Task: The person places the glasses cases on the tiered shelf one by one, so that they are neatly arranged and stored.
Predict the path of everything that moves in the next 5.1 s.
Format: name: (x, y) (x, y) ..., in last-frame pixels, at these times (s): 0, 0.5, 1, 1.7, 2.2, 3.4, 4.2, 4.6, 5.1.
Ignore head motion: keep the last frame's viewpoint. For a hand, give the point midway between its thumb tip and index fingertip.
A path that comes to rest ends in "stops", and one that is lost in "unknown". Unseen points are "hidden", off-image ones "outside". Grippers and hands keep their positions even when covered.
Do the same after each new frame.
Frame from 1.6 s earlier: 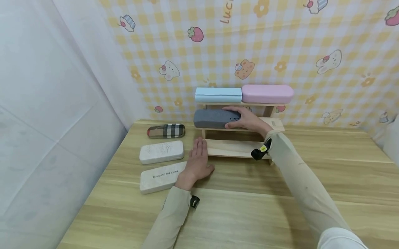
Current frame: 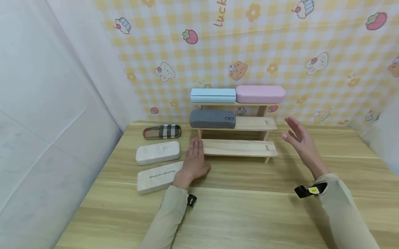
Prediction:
left hand: (203, 151) (203, 152) (203, 151) (202, 151) (170, 136) (135, 127) (144, 131) stops
right hand: (286, 125) (284, 137) (271, 144) (267, 146) stops

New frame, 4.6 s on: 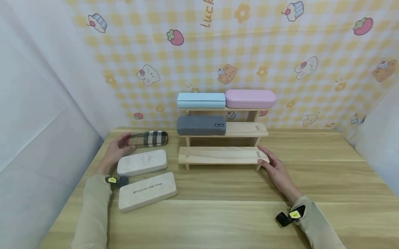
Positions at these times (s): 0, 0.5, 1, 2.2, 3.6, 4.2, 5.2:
plaid glasses case: (147, 139) (149, 139) (149, 139) (150, 140) (149, 138) (139, 133) (138, 128)
left hand: (128, 139) (129, 139) (130, 139) (134, 138) (134, 138) (121, 135) (118, 131)

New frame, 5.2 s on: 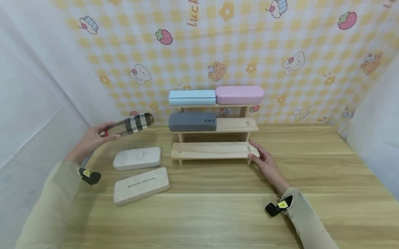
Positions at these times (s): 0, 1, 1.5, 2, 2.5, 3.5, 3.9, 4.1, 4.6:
plaid glasses case: (129, 125) (140, 117) (150, 117) (169, 118) (197, 122) (229, 122) (239, 122) stops
left hand: (112, 129) (126, 120) (136, 118) (156, 117) (183, 120) (217, 121) (227, 120) (227, 120) (232, 120)

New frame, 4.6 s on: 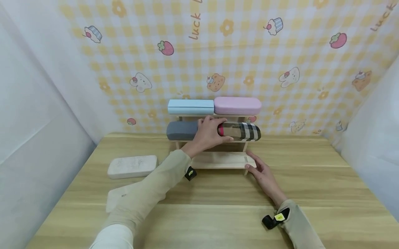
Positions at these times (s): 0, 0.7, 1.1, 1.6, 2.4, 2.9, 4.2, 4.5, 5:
left hand: (229, 129) (228, 128) (227, 129) (226, 129) (226, 128) (222, 130) (117, 156) (113, 158) (117, 158)

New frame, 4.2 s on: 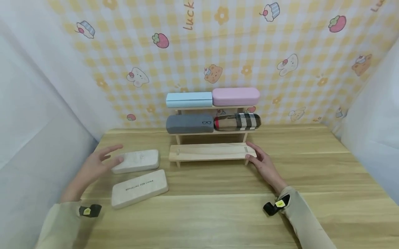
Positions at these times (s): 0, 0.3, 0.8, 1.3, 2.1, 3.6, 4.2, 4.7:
white glasses case with drawing: (135, 161) (135, 161) (135, 161) (135, 161) (135, 160) (142, 155) (177, 151) (187, 151)
left hand: (118, 152) (114, 155) (118, 155) (121, 159) (123, 162) (129, 155) (163, 151) (174, 150)

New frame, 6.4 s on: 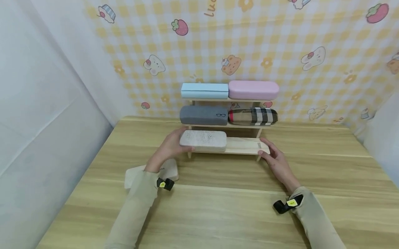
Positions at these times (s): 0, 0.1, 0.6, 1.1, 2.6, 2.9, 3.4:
cream glasses case with lettering: (167, 170) (167, 170) (167, 170) (167, 170) (167, 170) (167, 170) (146, 180)

